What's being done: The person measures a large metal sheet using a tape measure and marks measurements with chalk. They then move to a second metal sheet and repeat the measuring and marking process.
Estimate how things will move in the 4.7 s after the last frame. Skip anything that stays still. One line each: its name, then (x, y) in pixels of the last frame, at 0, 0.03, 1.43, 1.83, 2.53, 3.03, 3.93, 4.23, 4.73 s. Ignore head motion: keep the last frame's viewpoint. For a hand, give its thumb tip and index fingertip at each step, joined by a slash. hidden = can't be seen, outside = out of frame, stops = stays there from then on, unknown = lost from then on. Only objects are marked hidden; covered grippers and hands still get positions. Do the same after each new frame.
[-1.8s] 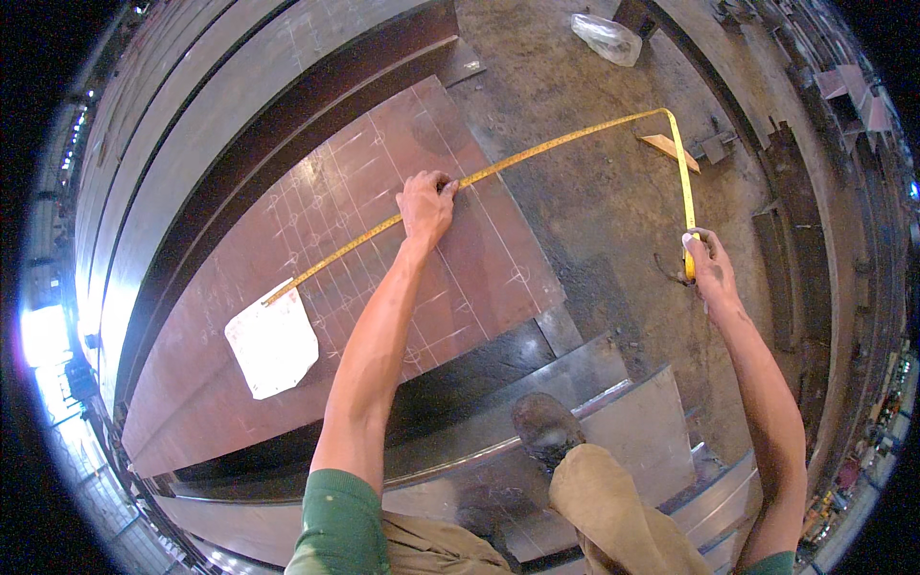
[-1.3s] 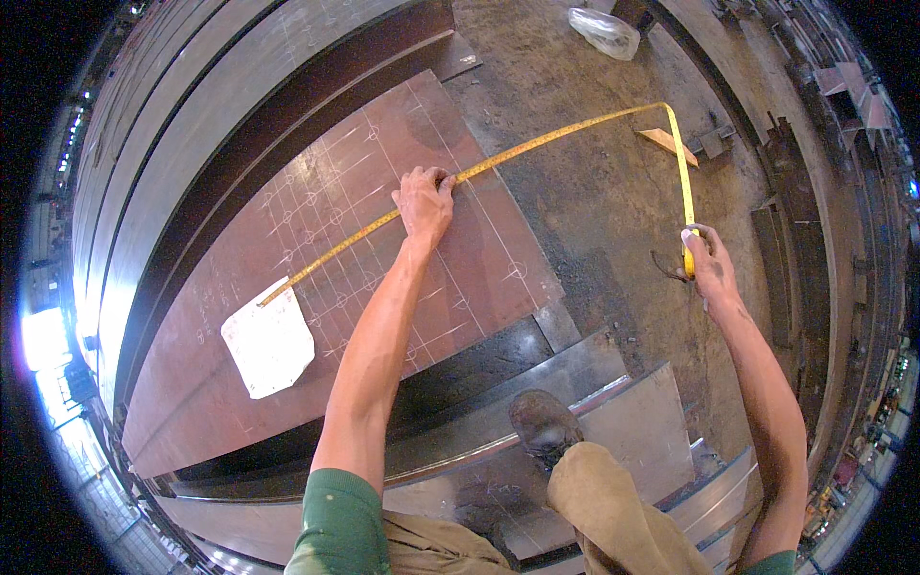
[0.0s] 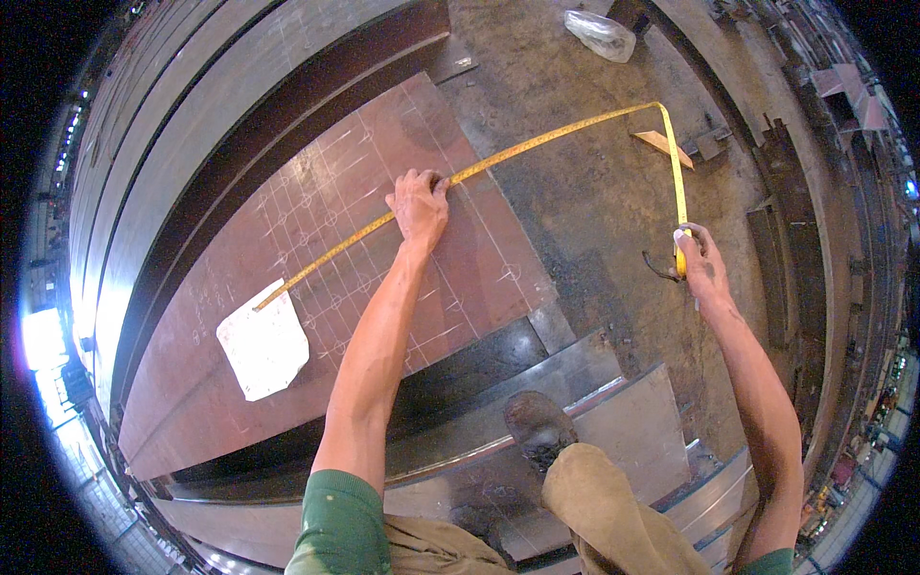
yellow tape measure: (681, 256) (682, 256) (650, 485) (647, 489) (647, 496) (647, 496) (647, 496) (647, 496) hidden
L-shaped metal square: hidden hidden (714, 517) (714, 517) (706, 497) (721, 501) (679, 510) (685, 504) (753, 499)
left hand: (443, 180)/(437, 179) (442, 180)/(437, 178) (339, 543)/(333, 545) (339, 469)/(339, 452) (243, 374)/(239, 361) (331, 373)/(325, 359) (337, 401)/(334, 386) (329, 429)/(328, 414) (315, 432)/(313, 414)
right hand: (678, 231)/(680, 226) (678, 231)/(680, 225) (629, 459)/(653, 427) (627, 476)/(654, 465) (657, 512)/(670, 516) (678, 517)/(690, 517) (623, 518)/(642, 520) (635, 510)/(639, 517) (755, 515)/(762, 519)

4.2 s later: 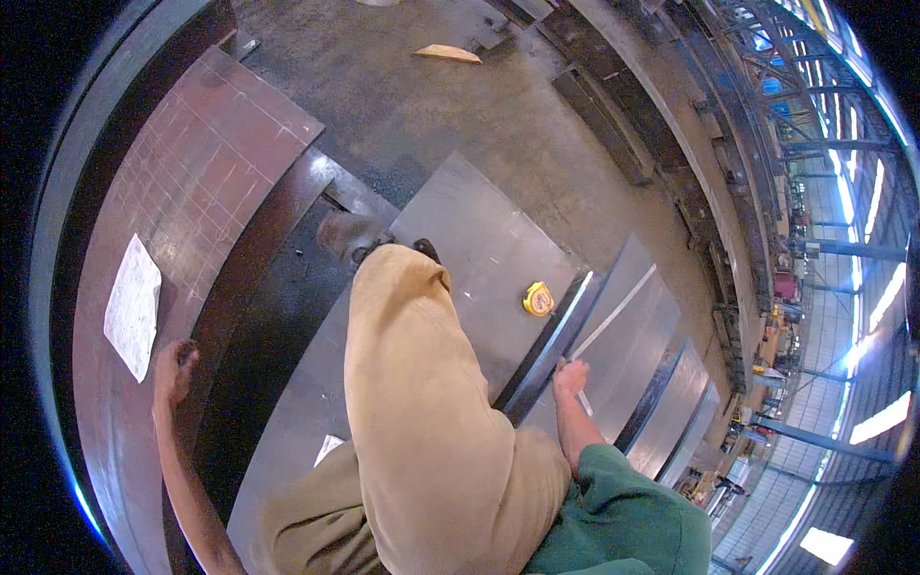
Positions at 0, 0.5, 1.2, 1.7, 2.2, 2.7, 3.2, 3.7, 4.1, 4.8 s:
L-shaped metal square: (605, 323) (675, 286) outside hidden (246, 41) (238, 64) (243, 65) stops
white chalk stick: hidden hidden (497, 22) outside (363, 73) (349, 155) stops
left hand: (195, 353)/(193, 343) (171, 332)/(169, 320) outside unknown
right hand: (560, 359)/(571, 366) (690, 300)/(702, 303) outside outside (337, 169)/(341, 178) (326, 158)/(339, 172) stops

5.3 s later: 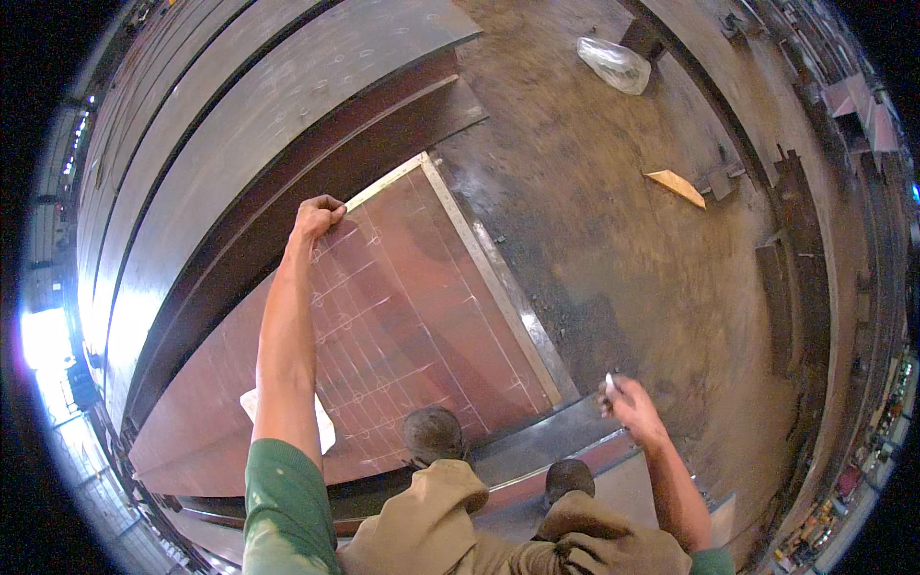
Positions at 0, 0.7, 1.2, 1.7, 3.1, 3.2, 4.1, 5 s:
white chalk stick: (609, 384) (537, 191) (481, 183) (442, 165) (438, 173) (440, 176) (468, 221) (561, 392)
right hand: (605, 392)/(600, 388) (541, 210)/(542, 206) (496, 209)/(499, 196) (458, 190)/(455, 170) (452, 190)/(451, 185) (457, 195)/(456, 190) (487, 245)/(481, 234) (576, 431)/(572, 403)

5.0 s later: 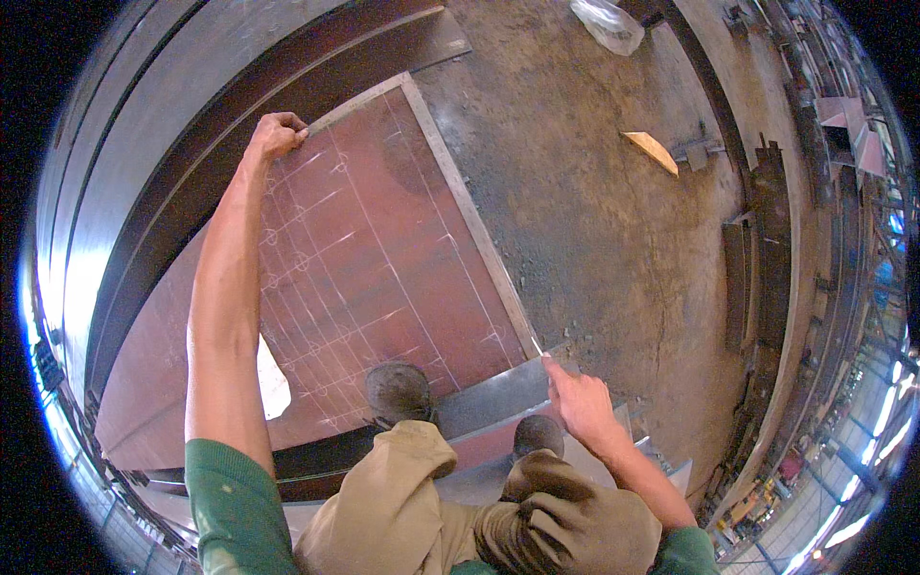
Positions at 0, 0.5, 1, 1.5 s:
L-shaped metal square: (459, 194) (458, 191) (382, 182) (304, 377)
white chalk stick: (538, 346) (572, 407) (604, 414) (627, 386)
left hand: (305, 133)/(303, 132) (303, 129)/(301, 129) (209, 127)/(211, 143) (98, 487)/(105, 477)
right hand: (553, 389)/(549, 359) (578, 426)/(577, 414) (615, 426)/(620, 423) (652, 375)/(652, 370)

